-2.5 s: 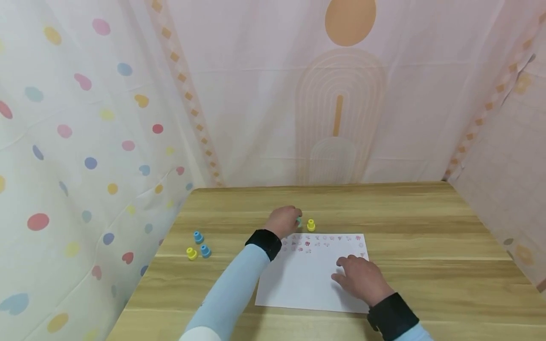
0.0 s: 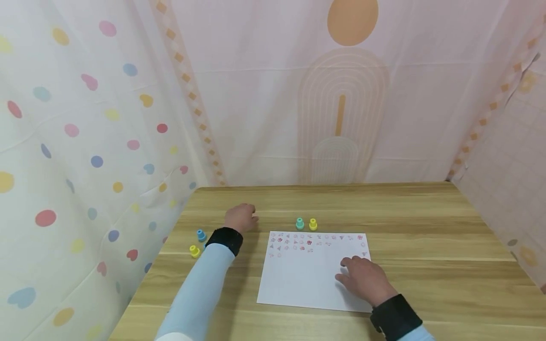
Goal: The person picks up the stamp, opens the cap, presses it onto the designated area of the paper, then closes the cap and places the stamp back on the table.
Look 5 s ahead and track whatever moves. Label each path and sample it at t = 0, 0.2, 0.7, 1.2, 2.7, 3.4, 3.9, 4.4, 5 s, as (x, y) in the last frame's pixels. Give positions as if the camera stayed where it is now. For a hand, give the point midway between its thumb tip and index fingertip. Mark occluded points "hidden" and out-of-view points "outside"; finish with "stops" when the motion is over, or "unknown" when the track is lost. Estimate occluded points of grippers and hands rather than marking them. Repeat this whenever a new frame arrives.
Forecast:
blue stamp: (201, 236) (201, 236) (203, 237) (204, 238) hidden (234, 217) (250, 218) (267, 227) (284, 236)
left hand: (243, 215) (231, 217) (200, 224) (190, 232) (201, 224) (222, 218) (238, 221) (255, 228) (273, 237)

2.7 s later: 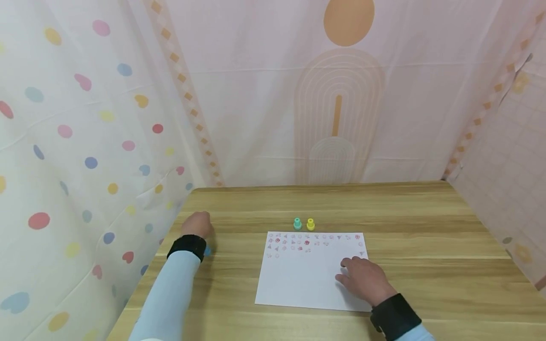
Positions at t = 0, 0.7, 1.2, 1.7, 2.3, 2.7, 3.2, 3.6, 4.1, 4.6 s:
blue stamp: hidden (232, 218) (248, 219) (265, 227) (282, 236) (292, 241) (308, 248) (316, 254) (328, 259) (328, 259)
left hand: (197, 225) (219, 219) (236, 221) (252, 229) (270, 237) (282, 242) (297, 250) (304, 257) (316, 262) (317, 261)
right hand: (327, 272) (326, 271) (327, 270) (327, 270) (326, 268) (324, 267) (321, 261) (321, 254) stops

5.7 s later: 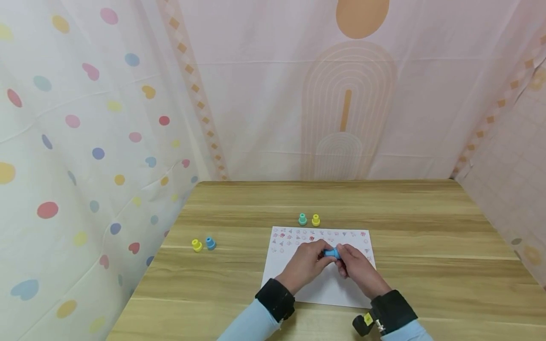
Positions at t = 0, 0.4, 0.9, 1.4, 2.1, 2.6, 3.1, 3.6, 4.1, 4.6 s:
blue stamp: (332, 253) (331, 249) (322, 246) (308, 234) (294, 234) (291, 241) (290, 244) (292, 247) hidden hidden
left hand: (322, 255) (321, 251) (314, 246) (297, 232) (284, 237) (278, 242) stops

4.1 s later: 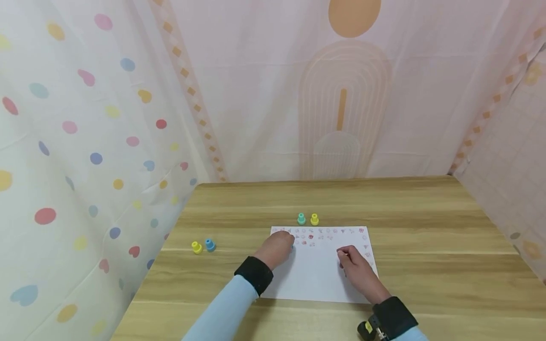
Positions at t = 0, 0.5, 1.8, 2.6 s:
left hand: (278, 244) (278, 244) (279, 246) (284, 229)

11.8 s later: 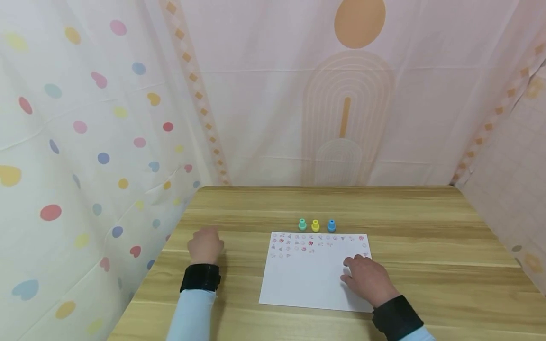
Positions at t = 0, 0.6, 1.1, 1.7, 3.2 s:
left hand: (207, 241) (198, 244) (201, 246) (223, 241) (283, 245)

